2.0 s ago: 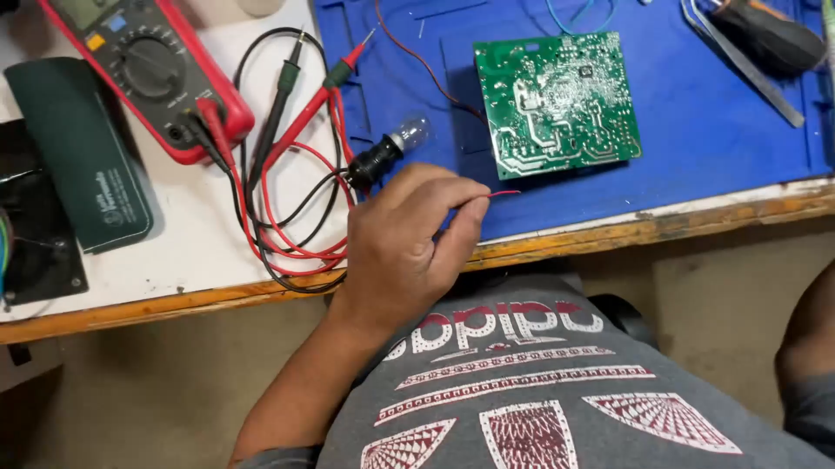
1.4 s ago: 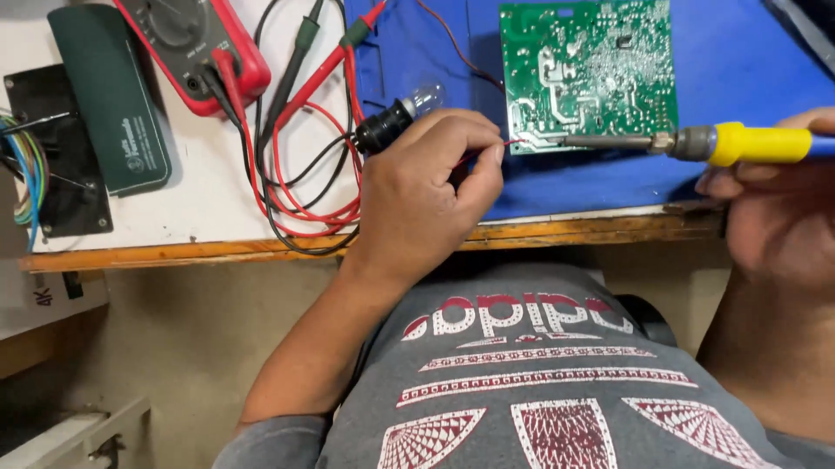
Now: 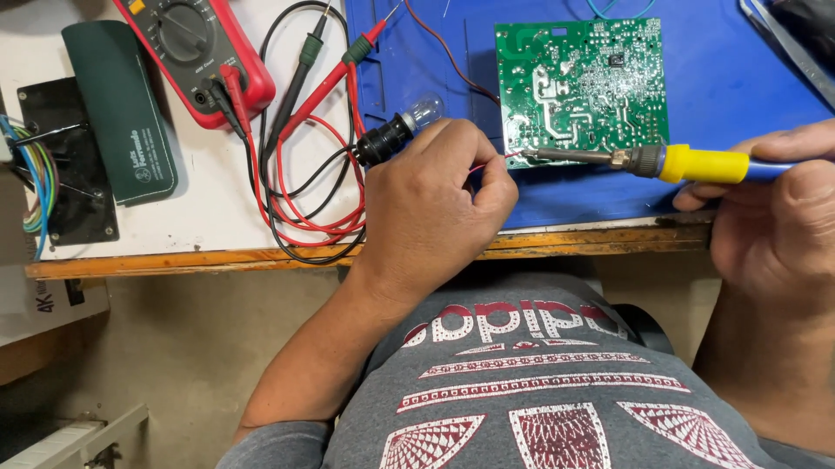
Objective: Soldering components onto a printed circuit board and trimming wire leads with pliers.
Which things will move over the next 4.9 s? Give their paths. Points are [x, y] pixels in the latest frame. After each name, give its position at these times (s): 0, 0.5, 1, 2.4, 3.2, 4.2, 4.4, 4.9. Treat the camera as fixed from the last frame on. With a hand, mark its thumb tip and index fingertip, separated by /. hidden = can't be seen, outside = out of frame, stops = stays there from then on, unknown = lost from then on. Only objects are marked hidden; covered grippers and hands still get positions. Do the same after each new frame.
yellow and blue soldering iron: [689, 164] [684, 174] [700, 167] [705, 64] [679, 188] [678, 193] stops
light blue solder spool: hidden hidden hidden [569, 178] [491, 223] [478, 183] [480, 181] [491, 178]
thin red wire: [498, 159] [493, 166] [472, 132] hidden [484, 126] stops
left hand: [482, 163]/[479, 175] [489, 160]/[489, 165] [459, 141]/[463, 132] [564, 214]/[594, 165] [526, 216]/[514, 211] [478, 187]/[473, 172] [480, 185]/[474, 171] [489, 187]/[476, 168]
right hand: [801, 170]/[761, 148] [790, 185]/[761, 158] [815, 180]/[781, 153] [706, 169]/[737, 132] [643, 225]/[697, 247] [685, 239]/[729, 238] [695, 239]/[735, 235] [713, 246]/[745, 233]

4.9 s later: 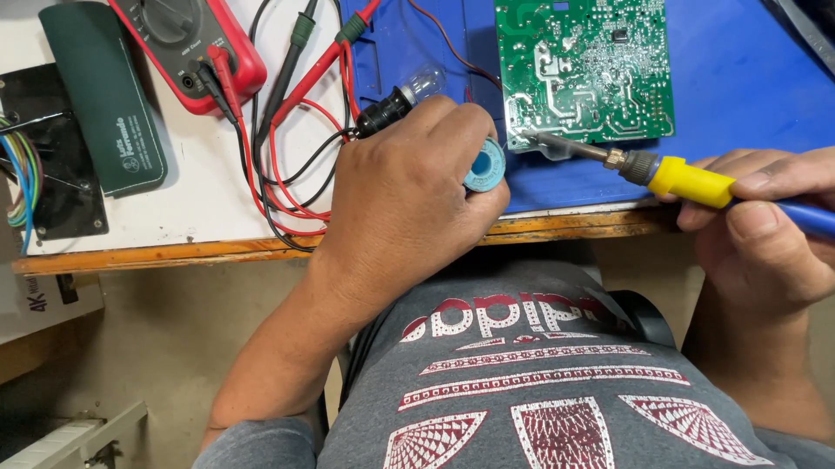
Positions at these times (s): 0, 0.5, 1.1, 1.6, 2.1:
yellow and blue soldering iron: [681, 180] [680, 179] [699, 194] [713, 206] [778, 150]
light blue solder spool: [483, 164] [483, 161] outside hidden hidden
left hand: [481, 174]/[466, 154] [484, 172]/[464, 153] outside unknown
right hand: [715, 232]/[748, 218] [734, 236]/[753, 214] [762, 235]/[766, 202] [779, 242]/[774, 216] [808, 208]/[803, 173]

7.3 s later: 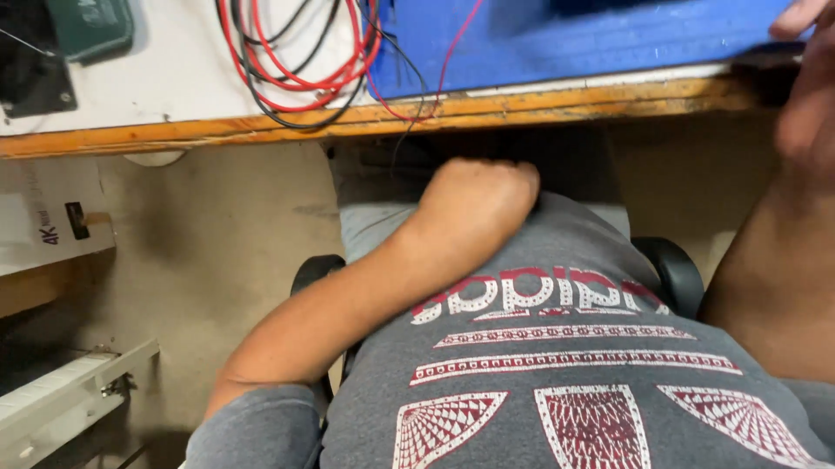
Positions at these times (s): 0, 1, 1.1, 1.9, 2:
thin black wire: [420, 94] outside outside [495, 60] [492, 43]
left hand: [514, 197]/[511, 201] outside outside [542, 21]/outside [533, 9]/outside
right hand: outside/[821, 19] outside outside outside outside

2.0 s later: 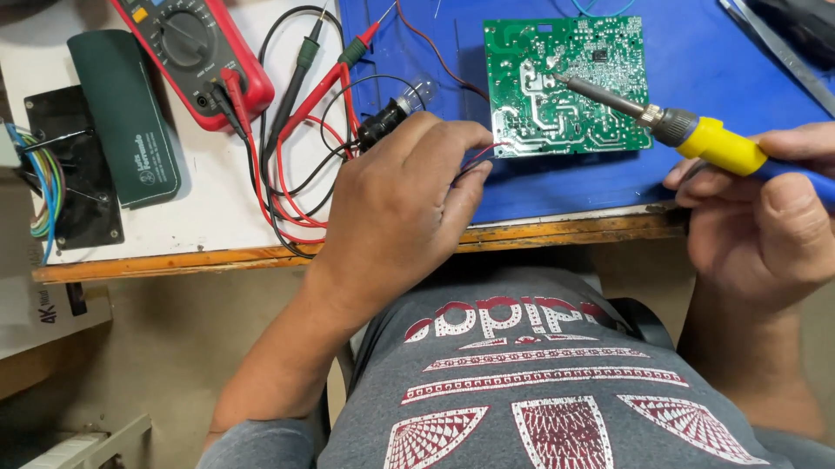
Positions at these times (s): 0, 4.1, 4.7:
printed circuit board: [566, 86] [552, 11] [569, 64]
thin black wire: [463, 172] [456, 136] [460, 168]
left hand: [483, 162]/[484, 142] [470, 120]/[467, 89] [454, 167]/[459, 126]
right hand: [780, 190]/[766, 145] [608, 70]/outside unknown

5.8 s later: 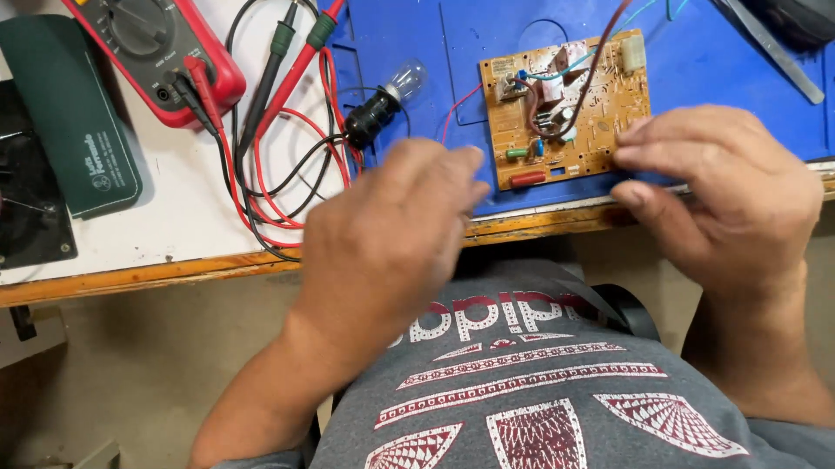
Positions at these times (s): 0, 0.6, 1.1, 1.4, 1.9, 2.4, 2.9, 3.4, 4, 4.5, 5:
printed circuit board: [568, 111] [555, 126] stops
thin black wire: [406, 120] [423, 134] [433, 131] [452, 97] hidden hidden hidden hidden hidden hidden hidden
reddish-brown wire: [590, 72] [590, 72] [590, 72] [590, 72] [455, 77] [478, 115] [481, 113] [482, 119] [575, 151] [637, 160] [560, 120]
left hand: [477, 179]/[474, 158] [540, 242]/[526, 235] [528, 229]/[522, 234] [430, 82]/[423, 93] [493, 71]/[456, 69] [490, 80]/[453, 81] [483, 83]/[455, 88] [483, 86]/[457, 91] [485, 88]/[461, 100] [432, 39]/[420, 71] [445, 102]/[448, 98]
right hand: [606, 190]/[616, 161] [555, 239]/[566, 229] [548, 238]/[553, 235] [624, 165]/[627, 175] [450, 243]/[457, 167] [454, 254]/[461, 185] [455, 250]/[462, 184] [458, 243]/[467, 186] [508, 208]/[510, 204] [558, 184]/[556, 173] [517, 221]/[519, 152]

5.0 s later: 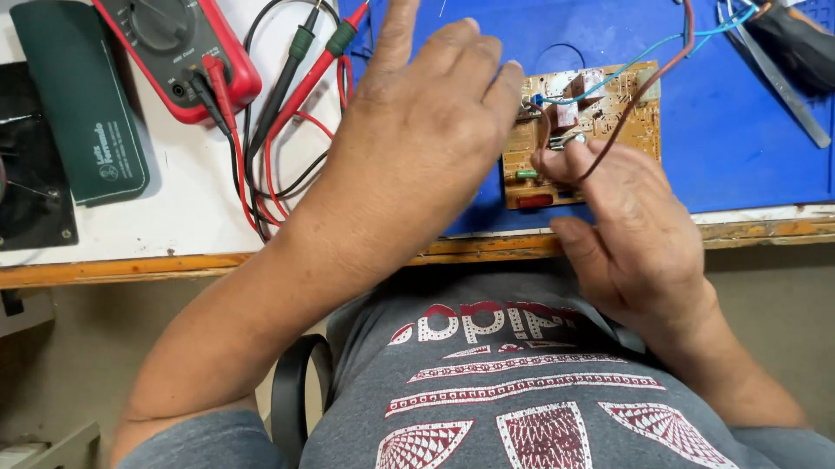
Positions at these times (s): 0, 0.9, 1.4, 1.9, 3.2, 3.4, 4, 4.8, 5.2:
printed circuit board: [583, 134] [572, 131] [565, 135] [571, 133] [573, 136] [572, 137] [569, 144] [565, 136] [565, 136]
reddish-brown wire: [621, 120] [635, 116] [634, 123] [641, 114] [621, 105] [629, 111] [630, 112] [527, 9] [527, 9]
left hand: [493, 98]/[495, 95] [511, 85]/[489, 87] [489, 79]/[486, 89] [488, 75]/[490, 85] unknown
right hand: [562, 221]/[572, 151] [554, 84]/[546, 75] [546, 67]/[577, 87] [554, 71]/[554, 76] [548, 70]/[542, 78] [560, 72]/[544, 83] [544, 89]/[533, 79] outside unknown

